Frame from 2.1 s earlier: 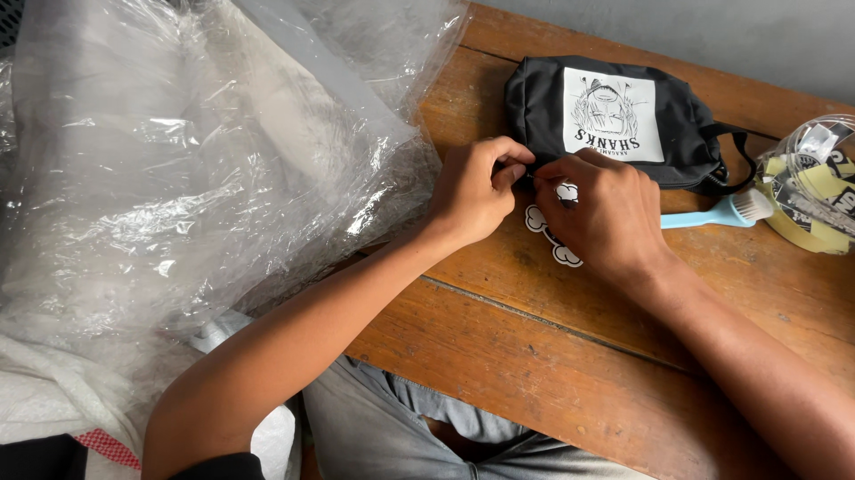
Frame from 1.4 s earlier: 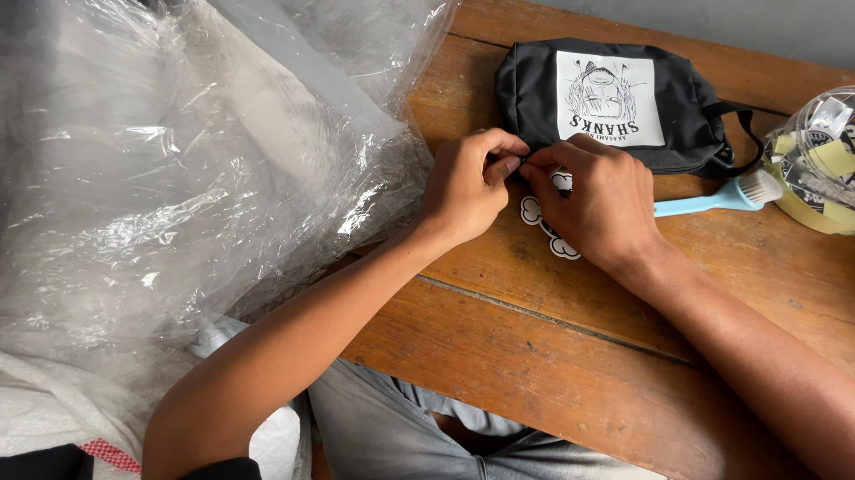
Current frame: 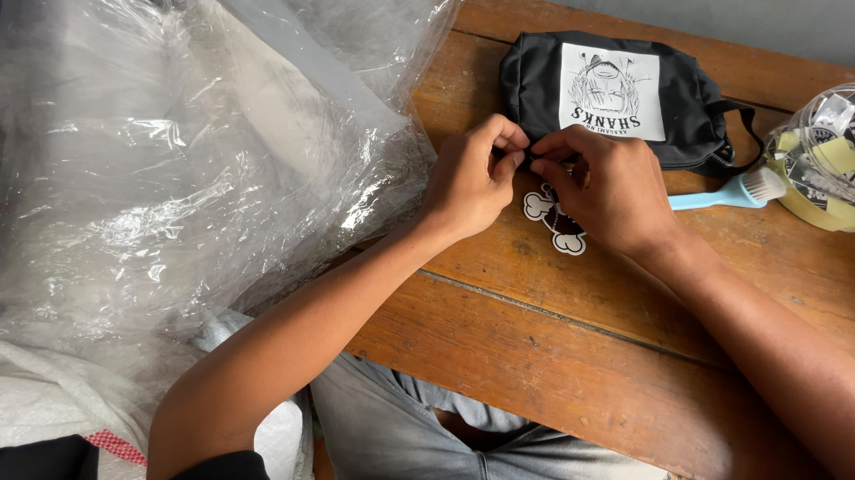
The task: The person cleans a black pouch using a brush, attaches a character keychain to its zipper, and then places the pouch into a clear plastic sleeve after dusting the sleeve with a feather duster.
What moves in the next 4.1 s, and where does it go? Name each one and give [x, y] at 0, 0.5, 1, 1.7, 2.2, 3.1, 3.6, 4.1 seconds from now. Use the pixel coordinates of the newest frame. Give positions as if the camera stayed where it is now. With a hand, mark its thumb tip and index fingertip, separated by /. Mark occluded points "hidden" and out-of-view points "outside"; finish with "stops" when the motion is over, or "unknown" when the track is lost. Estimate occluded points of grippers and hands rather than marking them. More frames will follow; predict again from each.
skull and crossbones keychain: [561, 213] [559, 210] [554, 198] [547, 197] [549, 197] [544, 199] [543, 200] [534, 201]
left hand: [516, 164]/[525, 153] [502, 158]/[517, 151] [521, 150]/[536, 142] [528, 140]/[538, 134] [532, 157]/[545, 145] [542, 146]/[539, 163] [536, 138]/[539, 160] [530, 142]/[541, 147]
right hand: [546, 171]/[544, 162] [573, 228]/[547, 223] [558, 166]/[548, 161] [534, 164]/[539, 159] [536, 163]/[539, 157] [542, 164]/[551, 166] [582, 160]/[535, 157] [559, 153]/[538, 150]

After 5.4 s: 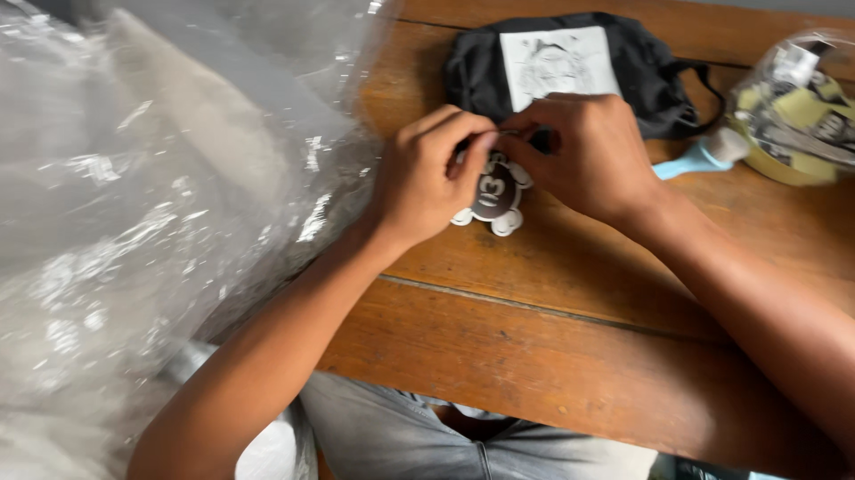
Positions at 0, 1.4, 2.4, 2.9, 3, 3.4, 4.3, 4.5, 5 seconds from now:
left hand: [491, 141]/[492, 146] [484, 134]/[483, 149] [486, 133]/[485, 143] [492, 141]/[491, 130] [488, 138]/[489, 137] [483, 134]/[487, 135] [483, 141]/[481, 99] [484, 145]/[479, 100] [486, 146]/[488, 110]
right hand: [503, 146]/[509, 136] [506, 128]/[506, 126] [491, 141]/[506, 116] [501, 129]/[527, 110] [498, 132]/[525, 108] [502, 140]/[502, 89] [490, 149]/[506, 107] [492, 154]/[488, 138] [495, 146]/[499, 147]

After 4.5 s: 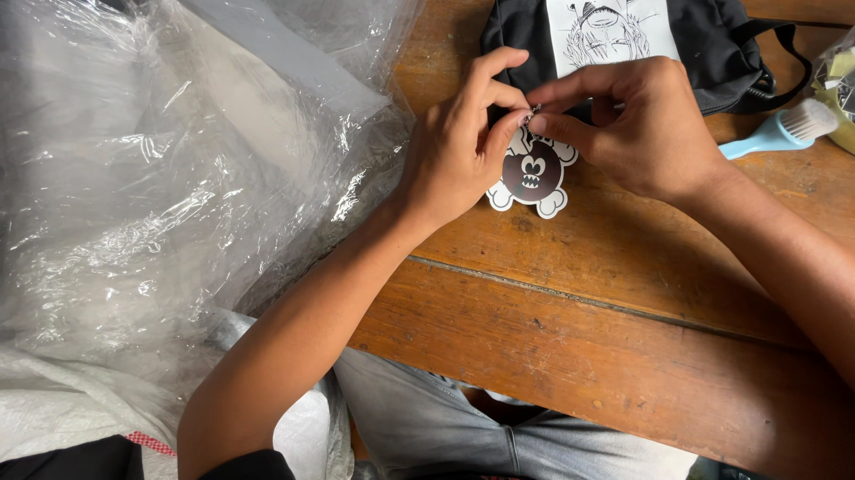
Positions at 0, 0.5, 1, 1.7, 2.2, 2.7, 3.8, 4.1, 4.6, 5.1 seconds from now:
left hand: [524, 119]/[521, 69] [527, 119]/[531, 80] [525, 116]/[512, 75] [524, 121]/[534, 112] [524, 122]/[542, 115] [533, 121]/[533, 129] [524, 116]/[520, 127] stops
right hand: [533, 129]/[529, 111] [536, 120]/[541, 121] [555, 116]/[550, 117] [549, 131]/[542, 137] [549, 119]/[548, 128] [555, 110]/[558, 117] [544, 102]/[541, 102] [553, 106]/[542, 106] [536, 113]/[533, 106] [547, 115]/[550, 92]

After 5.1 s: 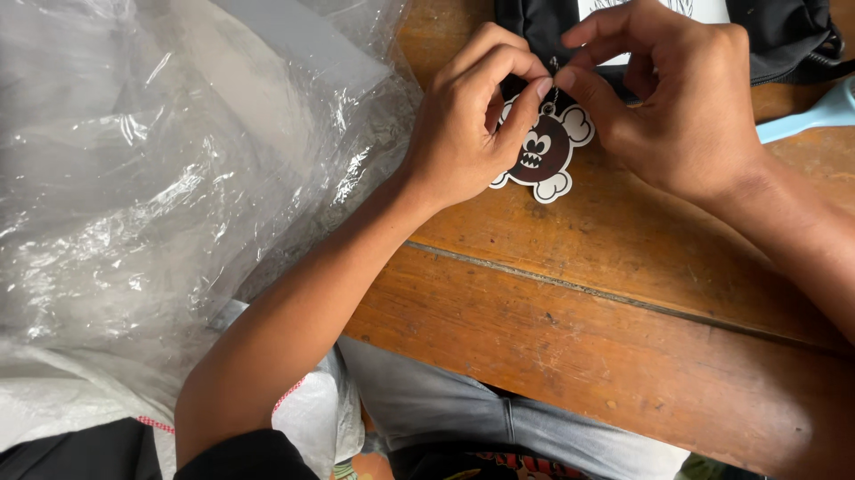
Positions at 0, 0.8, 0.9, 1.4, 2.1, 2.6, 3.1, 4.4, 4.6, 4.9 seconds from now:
skull and crossbones keychain: [536, 148] [542, 142] [542, 143] [545, 146] [547, 142] [548, 141] [554, 141] [548, 152] stops
left hand: [546, 88]/[542, 97] [562, 92]/[550, 87] [555, 87]/[548, 89] [548, 100]/[547, 100] [568, 89]/[562, 86] [556, 83]/[557, 82] [539, 106]/[536, 96] [526, 93]/[540, 97] [561, 112]/[543, 97] [546, 112]/[538, 88]
right hand: [569, 79]/[574, 51] [592, 80]/[576, 85] [591, 82]/[576, 85] [580, 94]/[566, 115] [576, 82]/[569, 104] [571, 86]/[566, 105] [579, 82]/[577, 106] [562, 101]/[553, 97] stops

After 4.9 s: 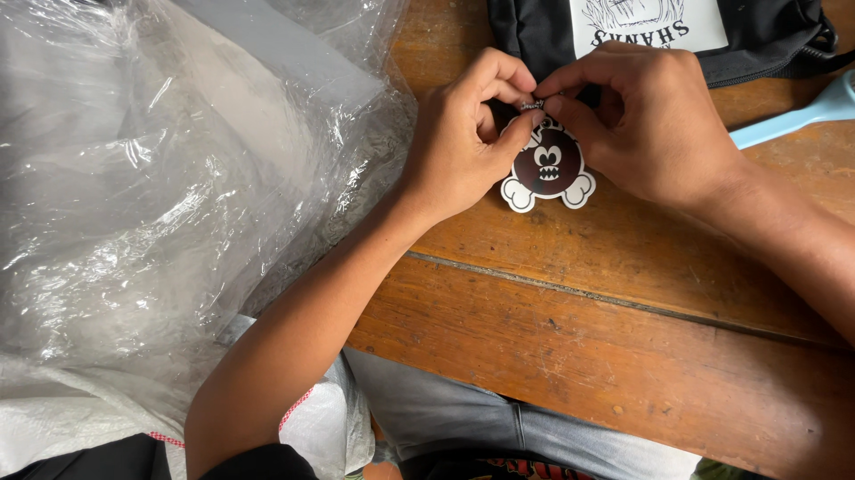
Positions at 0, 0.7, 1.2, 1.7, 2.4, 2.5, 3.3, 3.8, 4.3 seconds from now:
skull and crossbones keychain: [546, 163] [541, 169] [541, 173] [542, 170] [525, 170] [525, 171] [518, 174] stops
left hand: [536, 125]/[527, 103] [515, 144]/[529, 97] [514, 151]/[519, 104] [535, 135]/[534, 119] [520, 121]/[523, 127] [517, 124]/[523, 128] [522, 125]/[518, 125] [514, 130]/[516, 136] [523, 113]/[527, 116]
right hand: [558, 111]/[544, 106] [567, 120]/[549, 119] [562, 124]/[556, 127] [554, 119]/[550, 113] [562, 122]/[553, 119] [564, 123]/[552, 121] [539, 128]/[542, 127] [542, 131]/[544, 133] [558, 135]/[554, 117]

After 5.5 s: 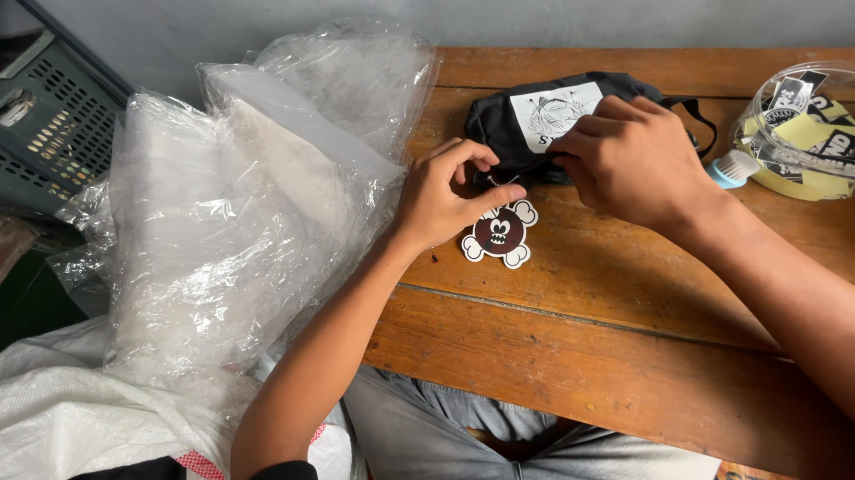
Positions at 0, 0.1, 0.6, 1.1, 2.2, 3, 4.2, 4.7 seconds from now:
skull and crossbones keychain: [498, 232] [498, 228] [507, 171] [524, 156] [519, 178] [566, 190] [520, 148] [485, 134]
black pouch with white Shanks label: [564, 125] [562, 130] [563, 113] [587, 100] [476, 126] [486, 129] [422, 134] [433, 146]
left hand: [520, 200]/[497, 178] [522, 202]/[493, 170] [523, 187]/[486, 141] [524, 200]/[503, 174] [510, 191]/[499, 155] [548, 243]/[516, 166] [675, 268]/[646, 233] unknown
right hand: [562, 162]/[558, 155] [564, 150]/[560, 145] [622, 94]/[579, 80] [596, 68]/[563, 64] [537, 195]/[538, 118] [576, 159]/[566, 160] [505, 174]/[493, 119] [480, 154]/[468, 124]

